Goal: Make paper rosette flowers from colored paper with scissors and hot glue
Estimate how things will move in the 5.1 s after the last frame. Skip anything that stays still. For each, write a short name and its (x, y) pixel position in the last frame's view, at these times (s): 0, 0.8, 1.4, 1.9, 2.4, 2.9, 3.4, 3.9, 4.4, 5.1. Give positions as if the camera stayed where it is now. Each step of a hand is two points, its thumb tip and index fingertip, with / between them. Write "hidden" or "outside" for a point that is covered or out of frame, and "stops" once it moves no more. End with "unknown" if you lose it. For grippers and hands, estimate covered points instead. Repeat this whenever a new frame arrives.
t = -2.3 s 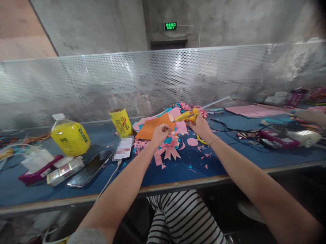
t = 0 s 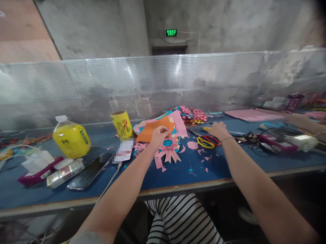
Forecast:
pink and blue paper rosette: (169, 146) (169, 146) (169, 146) (174, 146) (173, 139) (173, 137) (176, 134) (177, 121) (177, 119) (153, 116)
small orange paper petal: (171, 127) (176, 127) (184, 127) (182, 127) (185, 125) (188, 121) (191, 117) (196, 113) (197, 113) (199, 114)
left hand: (173, 131)/(168, 132) (174, 131)/(168, 133) (170, 139)/(168, 138) (170, 146)/(168, 145) (169, 133)/(168, 132) (169, 135)/(167, 129) (171, 134)/(169, 131) (171, 133)/(175, 135) (167, 130)/(170, 133) (149, 120)/(145, 119)

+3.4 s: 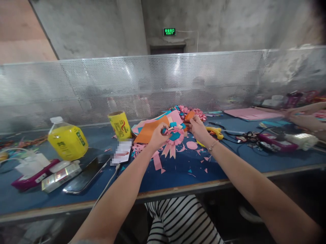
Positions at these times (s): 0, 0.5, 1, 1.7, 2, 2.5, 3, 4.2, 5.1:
pink and blue paper rosette: (174, 135) (174, 122) (174, 119) (150, 116) (148, 115) (156, 121) (164, 123) (181, 137) (183, 137)
small orange paper petal: (190, 116) (195, 113) (196, 112) (198, 113) (196, 113) (190, 119) (190, 117) (186, 127) (185, 127)
left hand: (170, 134)/(168, 131) (170, 133)/(174, 135) (166, 130)/(169, 133) (147, 120)/(143, 119) (144, 119)/(138, 119) (153, 122)/(146, 121) (157, 127)/(160, 126) (175, 137)/(173, 130) (175, 137)/(173, 131)
right hand: (188, 118)/(190, 119) (193, 115)/(193, 117) (194, 115)/(194, 116) (196, 114)/(198, 116) (194, 116)/(197, 118) (190, 120)/(194, 120) (189, 120)/(193, 118) (183, 125)/(183, 123) (183, 127)/(181, 126)

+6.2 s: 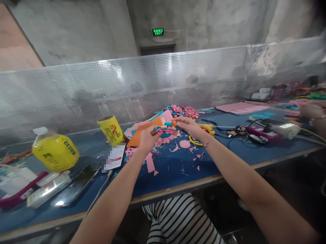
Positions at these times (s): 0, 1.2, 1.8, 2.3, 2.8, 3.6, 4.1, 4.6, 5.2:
pink and blue paper rosette: (167, 131) (161, 126) (160, 126) (160, 126) (161, 126) (165, 133) (170, 125) (167, 139) (170, 144)
small orange paper petal: (174, 123) (169, 125) (168, 125) (169, 126) (158, 112) (155, 122) hidden hidden hidden
left hand: (162, 133)/(161, 132) (159, 132)/(163, 135) (160, 133)/(164, 136) (159, 131)/(162, 134) (158, 127)/(152, 125) (156, 125)/(155, 124) (149, 124)/(151, 125) (160, 146)/(156, 142) (150, 139)/(151, 140)
right hand: (176, 124)/(172, 121) (176, 132)/(167, 132) (176, 134)/(167, 132) (176, 134)/(167, 129) (168, 131)/(169, 119) (172, 133)/(170, 121) (175, 127)/(176, 118) (173, 134)/(173, 130) (187, 137)/(190, 137)

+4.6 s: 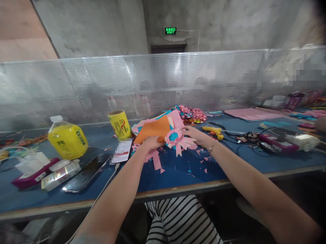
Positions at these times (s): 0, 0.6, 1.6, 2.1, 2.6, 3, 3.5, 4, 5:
orange paper sheet: (153, 130) (154, 129) (156, 128) (159, 123) (161, 116) (170, 114) (171, 117) (172, 121) (160, 108)
yellow and red scissors: (205, 141) (203, 141) (203, 140) (201, 135) (193, 123) (203, 116) (208, 116) (204, 118) (198, 121)
left hand: (165, 144)/(162, 140) (156, 136)/(157, 137) (148, 130)/(147, 126) unknown
right hand: (180, 133)/(180, 130) (193, 137)/(196, 138) (202, 143)/(202, 141) (201, 135)/(204, 129) (190, 125)/(193, 120) (196, 113)/(200, 115) (197, 116)/(204, 115) (195, 120)/(199, 115) unknown

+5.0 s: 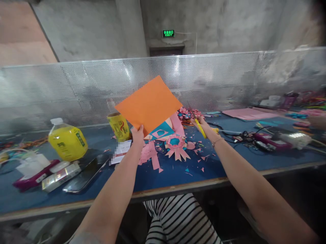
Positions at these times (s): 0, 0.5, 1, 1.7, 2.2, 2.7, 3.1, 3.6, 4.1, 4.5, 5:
orange paper sheet: (159, 110) (154, 105) (155, 105) (153, 105) (153, 105) (154, 105) (153, 106) (155, 107) (156, 108) stops

